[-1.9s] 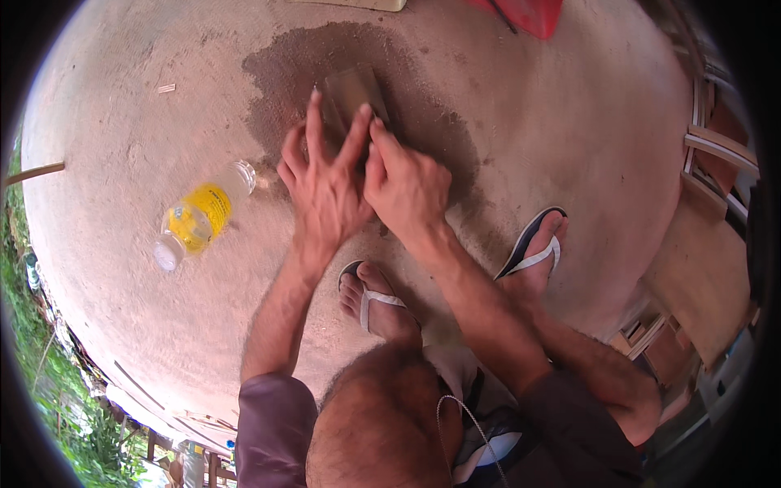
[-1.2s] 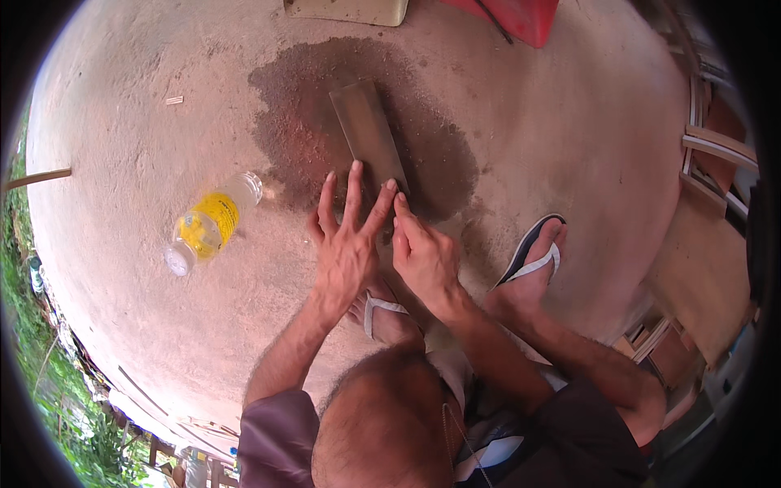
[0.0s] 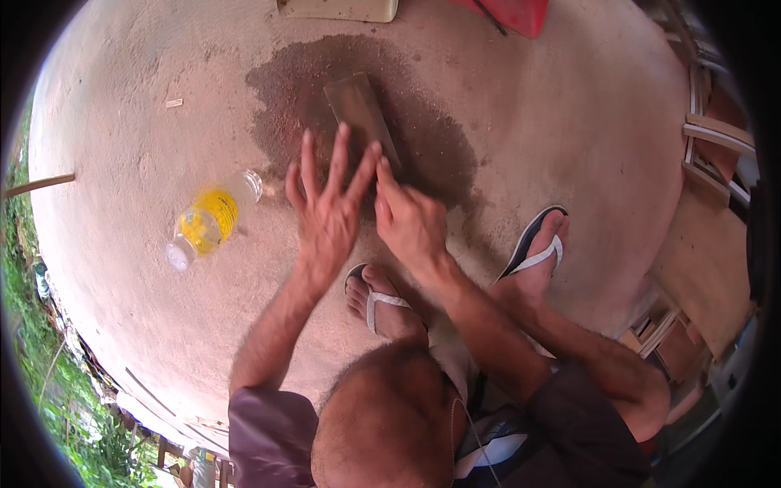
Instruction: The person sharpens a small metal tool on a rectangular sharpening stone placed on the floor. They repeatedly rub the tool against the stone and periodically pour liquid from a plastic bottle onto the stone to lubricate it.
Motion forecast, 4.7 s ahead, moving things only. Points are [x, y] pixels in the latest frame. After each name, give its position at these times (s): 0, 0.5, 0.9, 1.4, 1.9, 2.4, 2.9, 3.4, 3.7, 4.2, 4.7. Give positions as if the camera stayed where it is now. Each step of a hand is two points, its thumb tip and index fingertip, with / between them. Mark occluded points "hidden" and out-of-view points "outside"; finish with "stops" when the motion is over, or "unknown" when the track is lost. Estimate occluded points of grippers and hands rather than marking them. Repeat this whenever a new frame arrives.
left hand: [340, 185]/[376, 147] [357, 205]/[381, 167] [354, 205]/[384, 168] [349, 164]/[373, 125] [334, 141]/[361, 97] [332, 174]/[357, 132] [345, 195]/[370, 156] [355, 209]/[382, 171] [349, 176]/[380, 136] [370, 203]/[396, 167] [359, 187]/[379, 146]
right hand: [381, 191]/[381, 158] [385, 213]/[388, 177] [385, 214]/[389, 178] [375, 170]/[376, 137] [363, 147]/[364, 110] [363, 173]/[363, 136] [380, 209]/[378, 174] [385, 210]/[387, 177] [386, 185]/[386, 150] [399, 211]/[401, 177] [386, 188]/[384, 155]

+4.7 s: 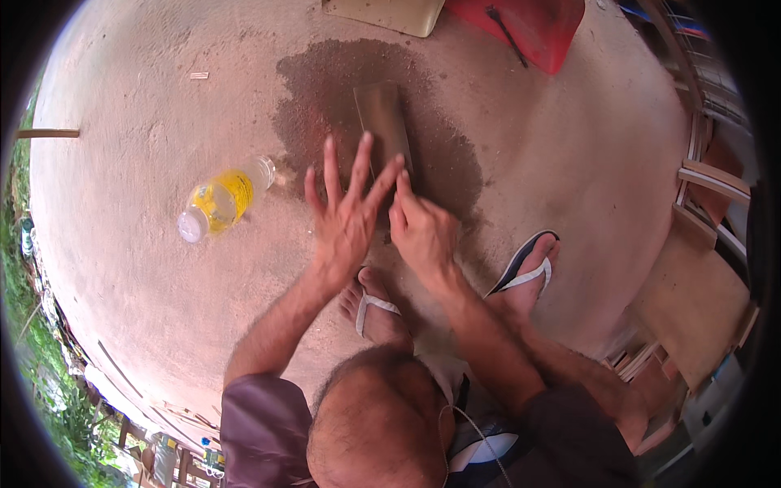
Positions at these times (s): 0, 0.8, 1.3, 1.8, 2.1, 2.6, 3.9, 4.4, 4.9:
left hand: [366, 190]/[392, 153] [361, 199]/[399, 172] [355, 168]/[390, 135] [354, 133]/[388, 102] [355, 187]/[391, 158] [355, 146]/[391, 112] [352, 138]/[393, 102] [350, 173]/[392, 139] [357, 197]/[397, 170]
right hand: [392, 194]/[395, 162] [394, 212]/[401, 180] [382, 177]/[390, 142] [381, 145]/[386, 119] [388, 197]/[393, 165] [382, 150]/[388, 122] [383, 147]/[388, 114] [388, 185]/[393, 149] [393, 213]/[397, 175]

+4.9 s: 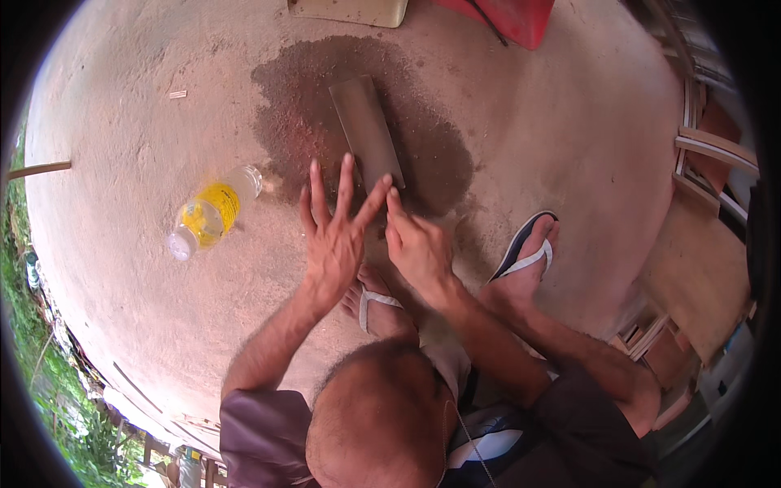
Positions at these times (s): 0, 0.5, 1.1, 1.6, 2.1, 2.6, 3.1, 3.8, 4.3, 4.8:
small metal chisel with flared blade: hidden [425, 137] [363, 233] [316, 273] [364, 199] [309, 91] [308, 89] [378, 169] [384, 169] [392, 172]
clear plastic bottle with yellow label: [215, 209] [215, 209] [215, 209] [264, 200] [471, 257] [473, 222] [479, 207] [497, 231] [492, 222] [495, 230]
left hand: [351, 195]/[388, 163] [362, 230]/[359, 207] [329, 208]/[338, 211] [288, 234]/[307, 244] [380, 186]/[374, 195] [371, 114]/[311, 104] [369, 106]/[316, 91] [387, 138]/[385, 132] [368, 133]/[384, 128] [382, 148]/[392, 128]
right hand: [388, 207]/[389, 169] [435, 124]/[407, 109] [371, 211]/[366, 207] [273, 240]/[259, 170] [451, 256]/[472, 238] [449, 230]/[472, 213] [463, 215]/[480, 193] [482, 249]/[500, 222] [485, 248]/[494, 209] [490, 256]/[501, 214]

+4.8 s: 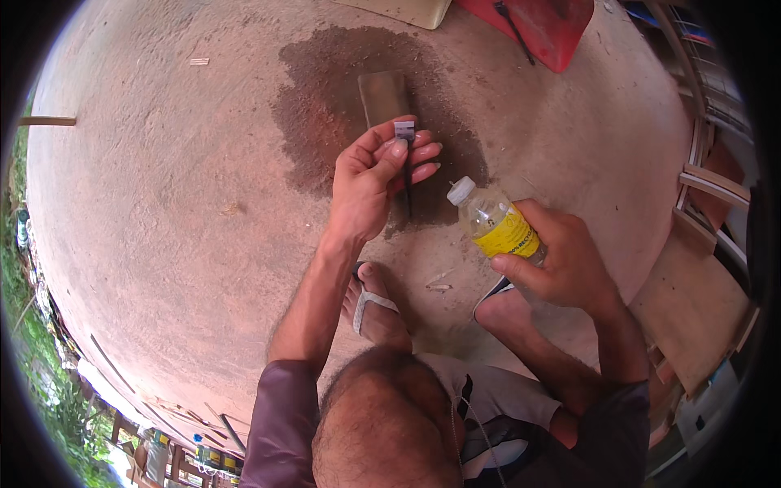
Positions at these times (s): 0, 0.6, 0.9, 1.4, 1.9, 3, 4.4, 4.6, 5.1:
small metal chisel with flared blade: [406, 166] [409, 160] [411, 159] [408, 167] [411, 168] [417, 154] [431, 139] [438, 148] [398, 206]
clear plastic bottle with yellow label: [506, 234] [505, 233] [509, 230] [541, 144] stops
left hand: [401, 140]/[411, 123] [406, 139]/[411, 120] [404, 137]/[411, 122] [405, 141]/[420, 122] [407, 143]/[423, 124] [422, 157]/[403, 111] [415, 175]/[393, 132] [354, 128]/[353, 113] [368, 136]/[370, 132]
right hand: [498, 260]/[512, 220] [495, 255]/[512, 225] [497, 257]/[513, 217] [526, 165]/[547, 133] [521, 177]/[527, 172] [430, 180]/[421, 199] [447, 152]/[447, 150] [444, 151]/[426, 167] [409, 199]/[384, 232]

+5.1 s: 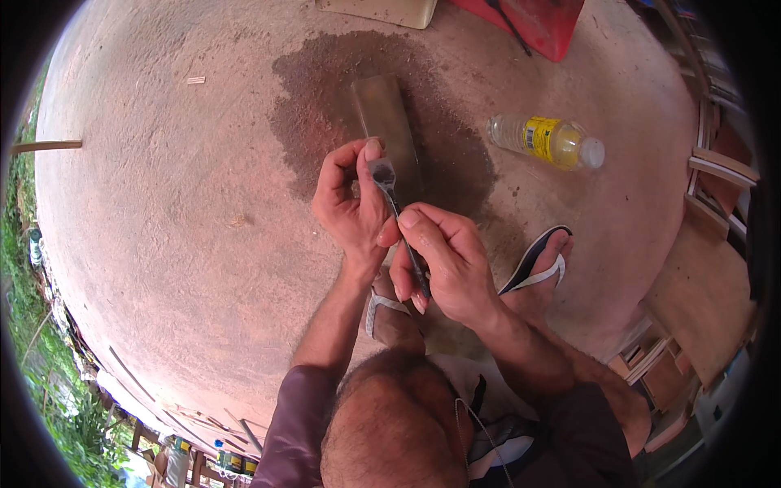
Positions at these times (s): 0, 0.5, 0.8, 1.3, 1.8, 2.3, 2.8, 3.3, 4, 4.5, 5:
small metal chisel with flared blade: [398, 217] [399, 213] [417, 204] [399, 204] [414, 193] [409, 206] [427, 194] [429, 154] [426, 146] [429, 172] [419, 185]
left hand: [366, 148]/[368, 144] [370, 148]/[371, 146] [366, 148]/[366, 145] [365, 150]/[364, 145] [366, 151]/[372, 149] [403, 176]/[394, 161] [337, 143]/[311, 122] [426, 192]/[407, 147] [435, 198]/[398, 148] [436, 218]/[401, 167] [380, 190]/[360, 151]
right hand: [408, 210]/[386, 244] [410, 205]/[386, 242] [412, 217]/[413, 231] [395, 223]/[411, 229] [407, 215]/[421, 213] [412, 220]/[421, 217] [433, 207]/[438, 206] [442, 164]/[447, 163] [437, 152]/[443, 152] [440, 168]/[446, 167] [427, 188]/[419, 203]

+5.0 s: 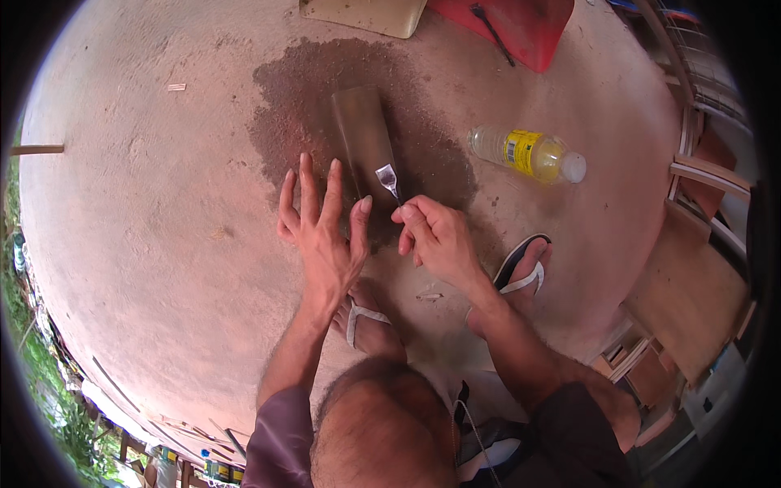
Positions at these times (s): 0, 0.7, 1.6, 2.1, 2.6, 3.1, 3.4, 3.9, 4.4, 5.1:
small metal chisel with flared blade: [397, 196] [369, 92] [394, 133] [403, 181] [407, 188] [408, 154] [403, 132] [413, 180] [423, 197] [398, 192]
left hand: [358, 202]/[337, 162] [315, 110]/[349, 66] [389, 189]/[369, 142] [390, 212]/[373, 167] [393, 222]/[376, 175] [395, 205]/[379, 156] [393, 191]/[377, 140] [404, 218]/[380, 169] [398, 255]/[369, 201] [395, 215]/[377, 169]
right hand: [405, 199]/[397, 214] [381, 114]/[385, 120] [413, 142]/[415, 137] [415, 174]/[418, 170] [415, 180]/[419, 175] [420, 160]/[421, 155] [418, 144]/[418, 141] [419, 169]/[422, 167] [435, 199]/[434, 196] [405, 197]/[413, 196]

